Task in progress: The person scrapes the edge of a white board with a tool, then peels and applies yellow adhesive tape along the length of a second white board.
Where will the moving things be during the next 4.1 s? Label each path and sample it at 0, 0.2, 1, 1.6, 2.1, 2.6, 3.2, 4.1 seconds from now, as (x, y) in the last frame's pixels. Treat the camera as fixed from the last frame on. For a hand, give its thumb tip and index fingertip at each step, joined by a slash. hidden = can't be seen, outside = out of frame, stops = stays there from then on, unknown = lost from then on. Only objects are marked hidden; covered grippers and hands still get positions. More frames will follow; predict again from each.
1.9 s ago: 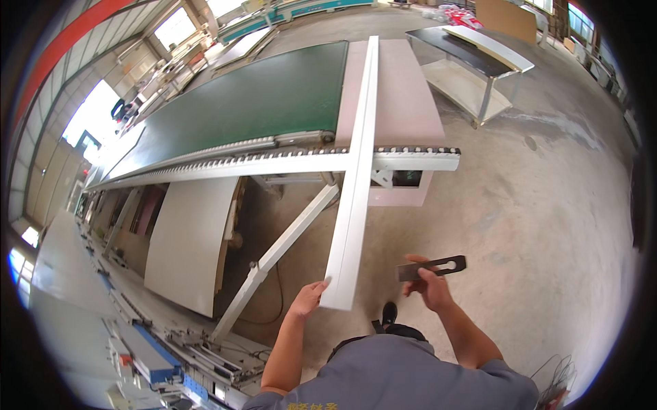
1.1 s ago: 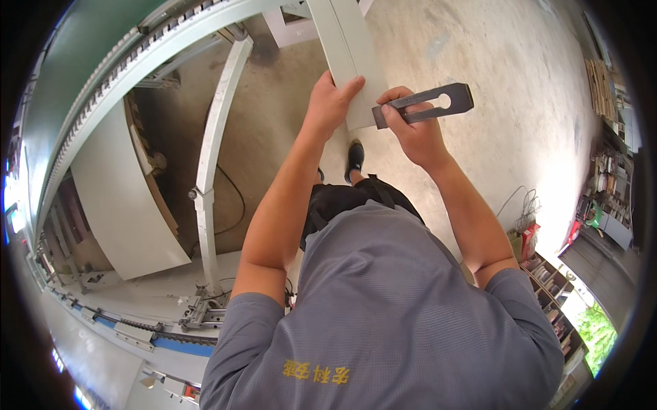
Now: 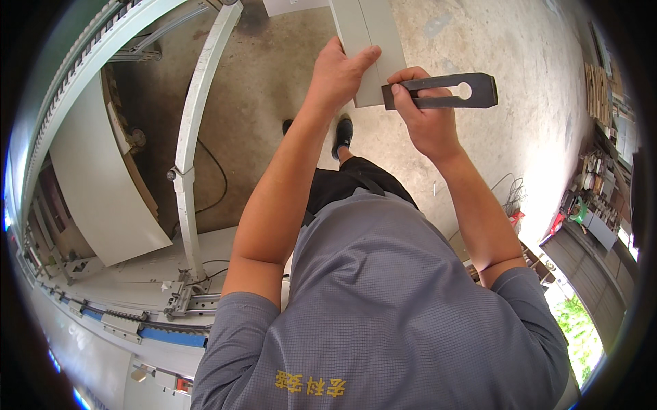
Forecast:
dark slotted metal scraper blade: (439, 92) (439, 93) (427, 131) (466, 165) (459, 138) (411, 78) (410, 83) (407, 92)
long narrow white board: (354, 36) (353, 35) (357, 35) outside hidden outside (331, 17) (337, 25)
long narrow white board: (382, 34) (381, 33) (387, 35) outside hidden outside (299, 25) (305, 30)
left hand: (377, 48)/(363, 42) (377, 48)/(364, 42) (372, 48)/(364, 43) (395, 50)/outside (330, 35)/(326, 3) (317, 45)/(323, 33) (346, 45)/(324, 31) (344, 39)/(323, 29)
right hand: (396, 87)/(392, 85) (395, 88)/(392, 86) (389, 103)/(389, 98) (440, 140)/(441, 140) (431, 121)/(432, 116) (365, 72)/(364, 65) (371, 78)/(366, 78) (366, 85)/(362, 83)

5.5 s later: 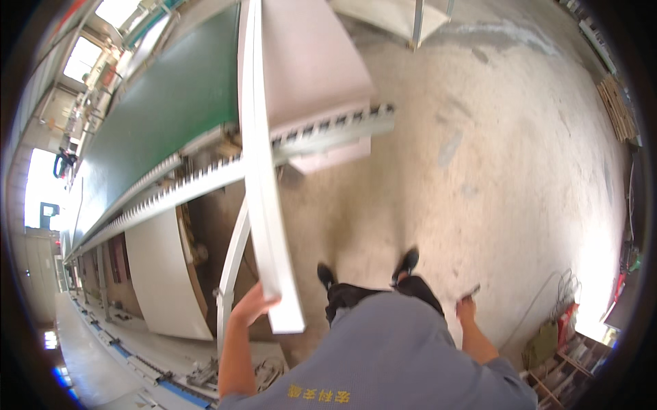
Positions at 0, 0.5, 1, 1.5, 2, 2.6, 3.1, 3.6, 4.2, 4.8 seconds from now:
dark slotted metal scraper blade: (469, 294) (514, 184) (472, 66) outside outside outside outside outside stops
long narrow white board: (264, 169) (247, 104) (248, 68) (249, 34) (254, 29) (259, 13) outside stops
long narrow white board: (253, 171) (237, 105) (240, 69) (242, 33) (247, 29) (252, 11) outside stops
left hand: (281, 296)/(277, 281) (261, 173)/(233, 184) (260, 100)/(238, 112) (292, 29)/(276, 32) (260, 19)/(243, 23) (265, 18)/(254, 26) outside outside outside unknown
right hand: (458, 300)/(463, 296) (507, 183)/(505, 191) (499, 132)/(500, 140) outside/(417, 1) outside outside outside outside stops

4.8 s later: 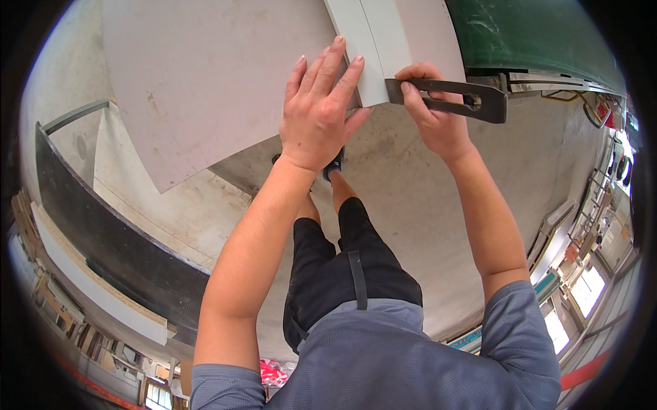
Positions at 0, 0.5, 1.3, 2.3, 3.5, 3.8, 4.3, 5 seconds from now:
dark slotted metal scraper blade: (446, 98) (438, 139) (427, 193) (418, 127) (383, 111) (384, 114) (370, 168) (376, 35)
long narrow white board: (356, 41) (356, 41) hidden (307, 46) (307, 46) (307, 46) (307, 46) outside
long narrow white board: (388, 39) (388, 39) hidden (278, 56) (278, 56) (278, 56) (278, 56) outside
right hand: (406, 86)/(400, 82) (401, 109)/(401, 100) (410, 194)/(411, 190) (372, 115)/(369, 107) (338, 102)/(336, 99) (340, 106)/(337, 102) (350, 155)/(347, 147) (380, 41)/(401, 28)

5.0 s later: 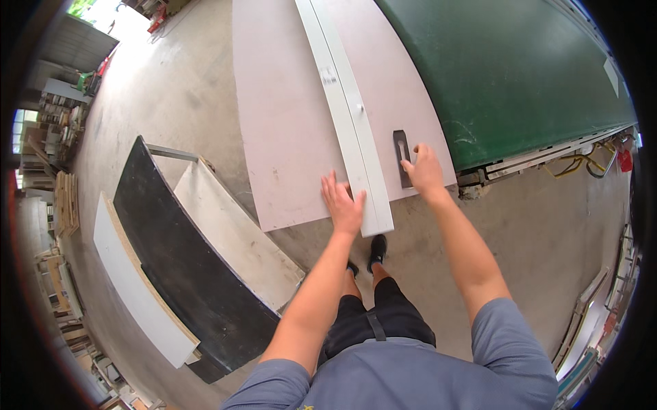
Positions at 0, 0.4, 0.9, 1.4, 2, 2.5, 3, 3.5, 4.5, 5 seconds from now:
dark slotted metal scraper blade: (402, 158) (403, 159) (403, 159) (403, 159) (403, 159) (403, 159) (403, 159) (403, 159) (531, 219) hidden
long narrow white board: (351, 92) (353, 99) (332, 43) (329, 45) (335, 47) (363, 37) (327, 47) (322, 80) (300, 40) outside
long narrow white board: (336, 96) (338, 101) (316, 39) (311, 39) (301, 37) (242, 10) (254, 24) hidden hidden hidden
left hand: (363, 193)/(347, 186) (373, 239)/(369, 243) (363, 231)/(366, 240) (356, 223)/(361, 233) (345, 220)/(363, 224) (321, 234)/(340, 235) (347, 246)/(345, 249) (374, 254)/(360, 222) outside unknown
right hand: (405, 161)/(417, 152) (391, 235)/(390, 245) (387, 230)/(384, 243) (384, 223)/(380, 235) (382, 224)/(374, 230) (414, 225)/(416, 220) (383, 240)/(386, 232) (400, 176)/(416, 165) (526, 194)/(523, 143) unknown

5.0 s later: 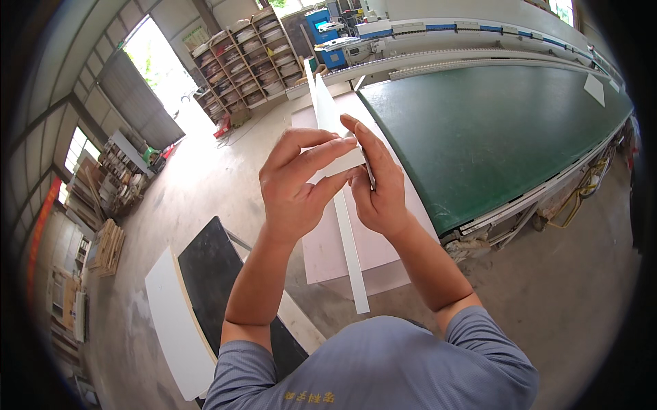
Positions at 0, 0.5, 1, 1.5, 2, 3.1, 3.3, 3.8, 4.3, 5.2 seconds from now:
dark slotted metal scraper blade: (368, 169) (376, 154) (380, 157) (381, 159) (400, 216) (412, 276) (421, 255) (306, 229) (324, 216) (323, 213)
long narrow white board: (328, 116) (332, 106) (334, 106) (336, 106) (350, 154) (335, 163) stops
long narrow white board: (346, 231) (346, 231) (346, 231) (346, 231) (346, 231) (318, 174) (287, 181) (289, 165) (302, 151) (309, 147)
left hand: (349, 169)/(351, 140) (368, 161)/(373, 131) (370, 157)/(374, 131) (370, 160)/(372, 132) (386, 238)/(379, 203) (339, 314)/(336, 311) (286, 306)/(279, 302) (301, 243)/(279, 230) (318, 223)/(297, 205) (320, 218)/(299, 203)
right hand: (362, 172)/(352, 121) (371, 158)/(360, 109) (377, 159)/(365, 109) (378, 162)/(367, 111) (386, 225)/(386, 185) (409, 290)/(413, 270) (417, 261)/(423, 244) (309, 226)/(277, 202) (315, 209)/(288, 183) (324, 208)/(287, 182)

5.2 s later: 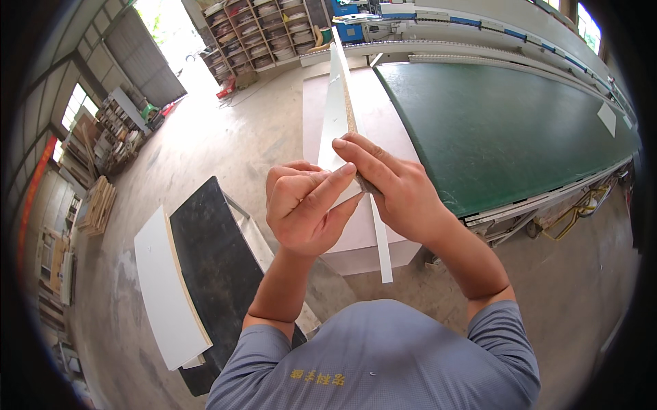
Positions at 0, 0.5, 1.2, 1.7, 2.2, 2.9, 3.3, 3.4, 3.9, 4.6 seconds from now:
dark slotted metal scraper blade: (365, 183) (397, 216) (391, 264) (396, 237) (381, 208) (381, 206) (309, 93) (301, 85) (304, 62) (330, 31)
long narrow white board: (381, 236) (381, 236) (366, 139) (346, 135) (340, 95) (357, 103) (401, 116) (401, 116) (401, 116) (331, 30)
long narrow white board: (337, 113) (290, 139) (347, 147) (351, 149) (338, 104) (348, 102) (395, 119) stops
left hand: (364, 188)/(353, 167) (260, 256)/(244, 246) (367, 286)/(363, 266) (351, 266)/(355, 269) (265, 234)/(266, 239) (247, 171)/(250, 174) (249, 156)/(250, 160) (249, 144)/(251, 148) (279, 69)/(281, 71) (324, 31)/(328, 33)
right hand: (365, 178)/(335, 143) (395, 224)/(393, 201) (384, 270)/(390, 249) (384, 243)/(403, 230) (364, 204)/(392, 196) (374, 202)/(397, 196) (307, 93)/(311, 90) (299, 85)/(301, 85) (303, 59)/(308, 59) (327, 30)/(332, 32)

